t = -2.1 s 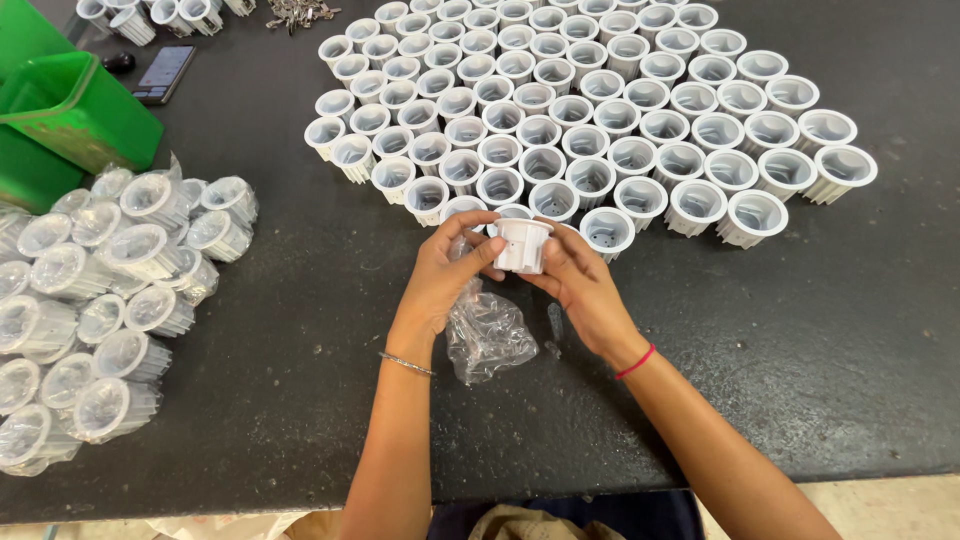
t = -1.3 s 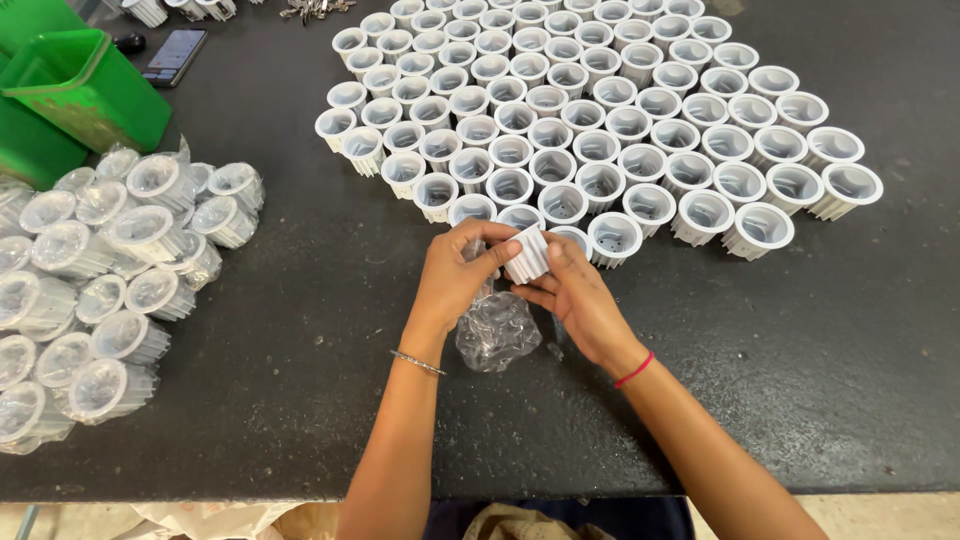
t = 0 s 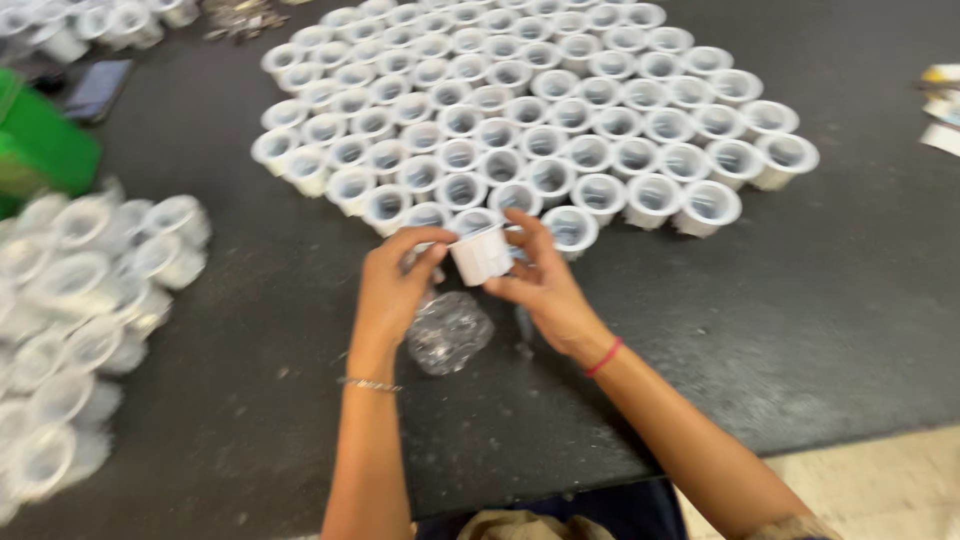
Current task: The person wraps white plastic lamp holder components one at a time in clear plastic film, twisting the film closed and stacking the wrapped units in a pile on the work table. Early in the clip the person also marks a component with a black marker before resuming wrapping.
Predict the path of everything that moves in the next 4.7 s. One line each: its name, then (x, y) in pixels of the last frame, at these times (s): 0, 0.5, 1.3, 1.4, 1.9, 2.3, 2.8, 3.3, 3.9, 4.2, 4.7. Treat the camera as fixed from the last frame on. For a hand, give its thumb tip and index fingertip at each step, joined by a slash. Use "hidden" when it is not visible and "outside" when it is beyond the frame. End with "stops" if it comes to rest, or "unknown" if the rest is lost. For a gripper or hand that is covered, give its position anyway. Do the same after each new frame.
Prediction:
white ribbed lamp holder: (480, 249) (704, 154) (766, 205) stops
clear plastic bag: (449, 328) (432, 321) (413, 299) (421, 298) (494, 268) (363, 351) hidden hidden hidden hidden hidden
left hand: (443, 249)/(449, 240) (423, 238)/(420, 228) (377, 222)/(373, 215) (384, 222)/(381, 214) (467, 254)/(466, 230) (326, 354)/(331, 346) (190, 539)/outside (310, 448)/(281, 445) (295, 480)/(277, 477) (213, 498)/(188, 505) (73, 447)/(22, 473)
right hand: (492, 284)/(503, 216) (673, 170)/(702, 166) (608, 207)/(626, 170) (469, 295)/(480, 223) (508, 261)/(519, 245) (479, 332)/(459, 314) (485, 341)/(474, 336) (534, 339)/(527, 334) (522, 344)/(514, 340) (491, 344)/(481, 341) (466, 354)/(455, 353)

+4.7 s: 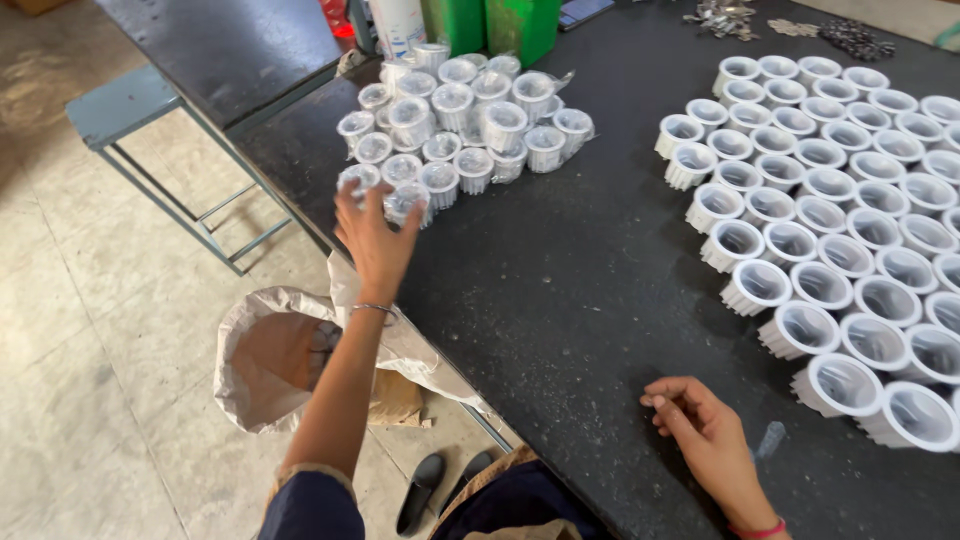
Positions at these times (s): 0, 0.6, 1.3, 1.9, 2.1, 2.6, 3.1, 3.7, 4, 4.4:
white ribbed lamp holder: (406, 206) (594, 154) (713, 350) (687, 322) (666, 275) (695, 306) (672, 301) (698, 320) stops
clear plastic bag: (406, 206) (594, 154) (732, 354) (721, 343) (694, 315) (691, 345) (716, 349) (742, 348) (739, 351) (732, 360)
left hand: (409, 207)/(384, 198) (555, 147)/(582, 141) (722, 285)/(725, 327) (689, 256)/(694, 298) (646, 222)/(664, 250) (686, 247)/(691, 279) (671, 238)/(683, 272) (696, 260)/(701, 295) (700, 263)/(703, 297) (705, 266)/(708, 291)
right hand: (660, 402)/(650, 392) (663, 398)/(653, 385) (743, 386)/(756, 361) (761, 390)/(781, 387) (711, 395)/(727, 388) (723, 384)/(749, 369) (798, 378)/(792, 376) (734, 396)/(743, 366) (728, 392)/(744, 367) (718, 385)/(756, 350)

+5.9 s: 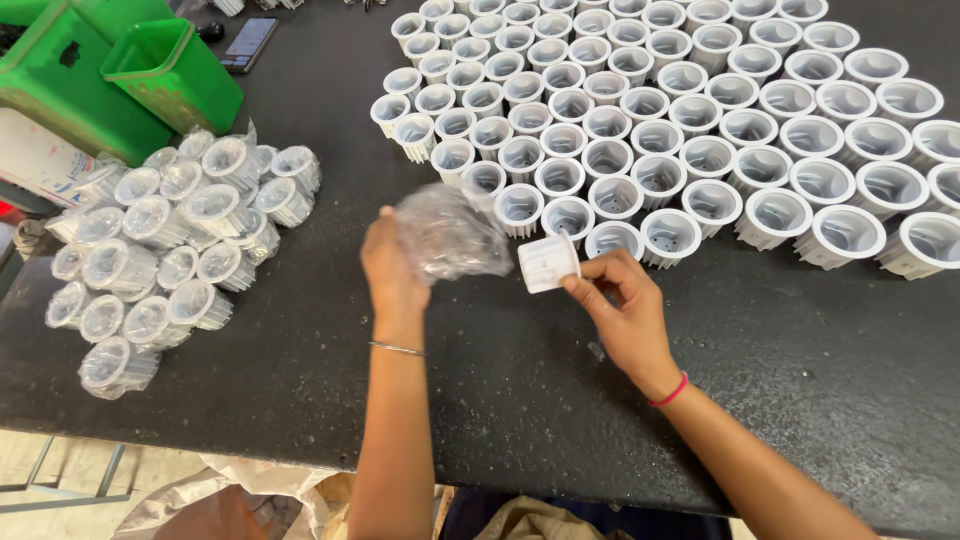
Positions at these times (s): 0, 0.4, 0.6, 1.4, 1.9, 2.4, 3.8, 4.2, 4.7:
white ribbed lamp holder: (549, 262) (552, 264) (553, 266) (552, 271) (554, 279) (548, 269) (477, 241) (405, 177) (411, 168)
clear plastic bag: (451, 233) (429, 257) (460, 315) (482, 349) (496, 355) (489, 349) (460, 316) (440, 247) (341, 238)
left hand: (386, 212)/(400, 211) (378, 206)/(367, 222) (472, 224)/(478, 226) (521, 254)/(535, 264) (544, 275)/(551, 276) (523, 248)/(556, 268) (482, 246)/(471, 232) (418, 186)/(407, 179) (286, 189)/(216, 168)
right hand: (568, 282)/(572, 279) (579, 276)/(572, 275) (584, 274)/(573, 266) (584, 271)/(575, 262) (580, 272)/(567, 262) (570, 282)/(565, 267) (566, 291)/(558, 274) (556, 303)/(548, 285) (563, 294)/(552, 278)

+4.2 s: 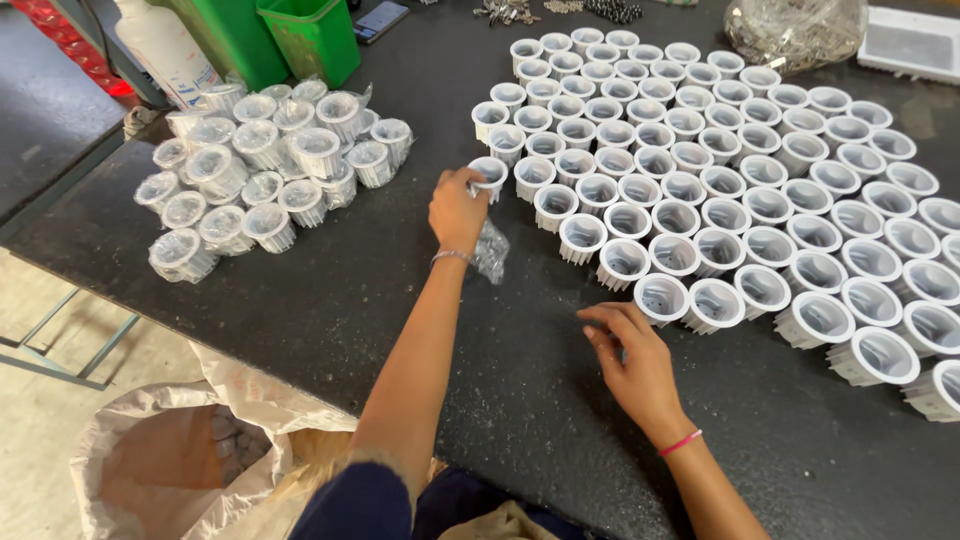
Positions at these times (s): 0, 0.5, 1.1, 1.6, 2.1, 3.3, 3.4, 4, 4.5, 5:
clear plastic bag: (489, 251) (406, 212) (429, 217) (507, 287) (557, 366) (503, 332) (507, 337) (502, 347) (517, 354) (522, 365)
white ribbed lamp holder: (317, 152) (317, 152) (398, 142) (519, 219) (581, 310) (529, 284) (535, 288) (537, 296) (550, 300) (563, 316)
clear plastic bag: (317, 152) (317, 152) (398, 142) (519, 219) (583, 309) (577, 288) (576, 292) (584, 306) (589, 303) (592, 310)
left hand: (489, 190)/(481, 180) (375, 153)/(326, 115) (369, 147)/(411, 153) (483, 194)/(529, 195) (580, 261)/(592, 289) (533, 232)/(526, 255) (538, 236)/(529, 259) (544, 246)/(535, 273) (552, 251)/(544, 273) (568, 266)/(557, 283)
right hand: (588, 332)/(586, 313) (596, 327)/(591, 308) (584, 333)/(577, 322) (586, 335)/(579, 319) (592, 327)/(602, 306) (629, 305)/(650, 292) (592, 325)/(614, 298) (633, 316)/(656, 303) (608, 317)/(620, 303) (603, 324)/(616, 300)

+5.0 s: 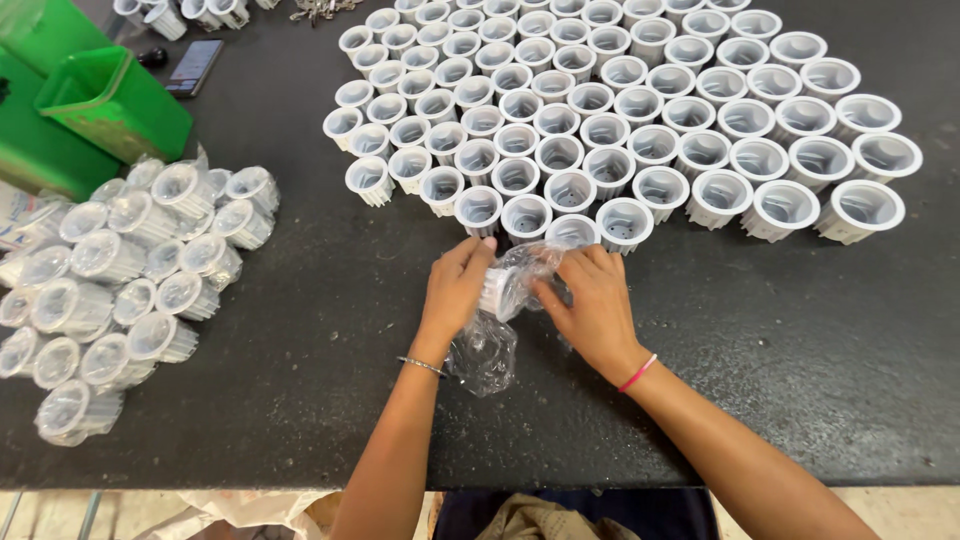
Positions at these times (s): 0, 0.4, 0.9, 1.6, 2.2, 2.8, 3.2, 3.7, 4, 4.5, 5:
clear plastic bag: (482, 354) (457, 323) (492, 342) (496, 350) (402, 304) (447, 356) (447, 360) (451, 369) (455, 372) (463, 367) (457, 375)
white ribbed lamp holder: (499, 291) (440, 258) (500, 276) (513, 280) (528, 249) (522, 268) (521, 261) (519, 265) (514, 253) (524, 257) (513, 258)
clear plastic bag: (521, 276) (476, 267) (537, 280) (550, 286) (412, 241) (485, 344) (497, 350) (509, 361) (511, 363) (524, 345) (518, 355)
left hand: (482, 242)/(482, 261) (403, 220)/(421, 239) (487, 233)/(480, 244) (508, 249)/(503, 258) (358, 230)/(342, 247) (506, 285)/(497, 253) (499, 267)/(508, 256) (507, 264)/(517, 263) (487, 242)/(517, 251) (493, 250)/(502, 240) (489, 245)/(513, 255)
right hand: (535, 285)/(536, 257) (515, 320)/(513, 308) (530, 283)/(521, 256) (531, 292)/(537, 284) (558, 256)/(549, 244) (547, 265)/(544, 260) (550, 266)/(547, 238) (545, 269)/(548, 239) (546, 266)/(543, 242) (546, 262)/(554, 240) (542, 275)/(543, 249)

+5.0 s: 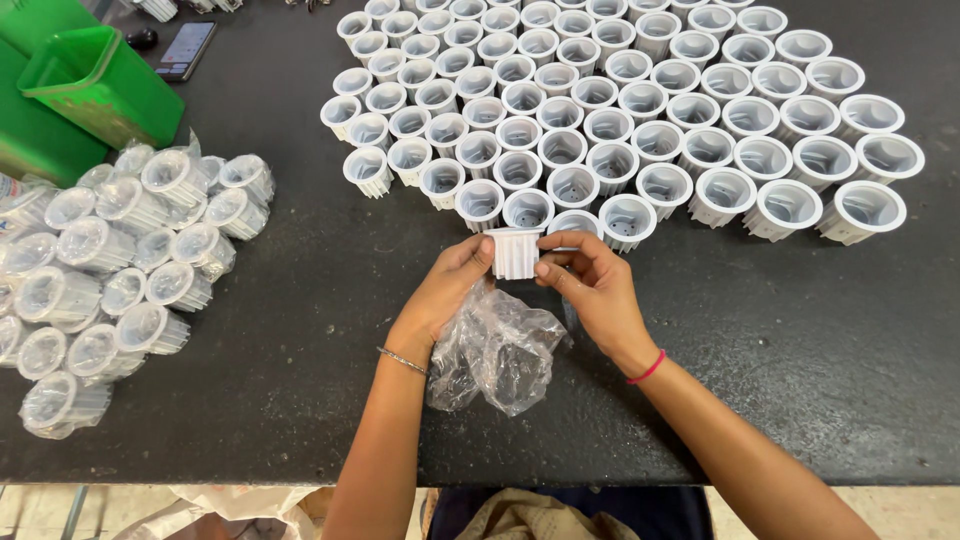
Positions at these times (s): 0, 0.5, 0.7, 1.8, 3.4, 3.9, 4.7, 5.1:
clear plastic bag: (454, 370) (447, 371) (458, 361) (484, 310) hidden hidden hidden hidden
white ribbed lamp holder: (513, 253) (502, 259) (491, 245) (394, 202) stops
clear plastic bag: (516, 351) (500, 356) (511, 338) (482, 304) hidden hidden hidden hidden
left hand: (489, 240)/(512, 250) (492, 246)/(509, 259) (483, 234)/(498, 237) (416, 213)/(378, 190) (343, 403)/(336, 400) (350, 383)/(344, 380) (69, 530)/outside (88, 287)/(39, 292)
right hand: (543, 270)/(543, 245) (538, 275)/(530, 250) (549, 279)/(537, 240) (517, 334)/(489, 303) (560, 340)/(550, 312) unknown

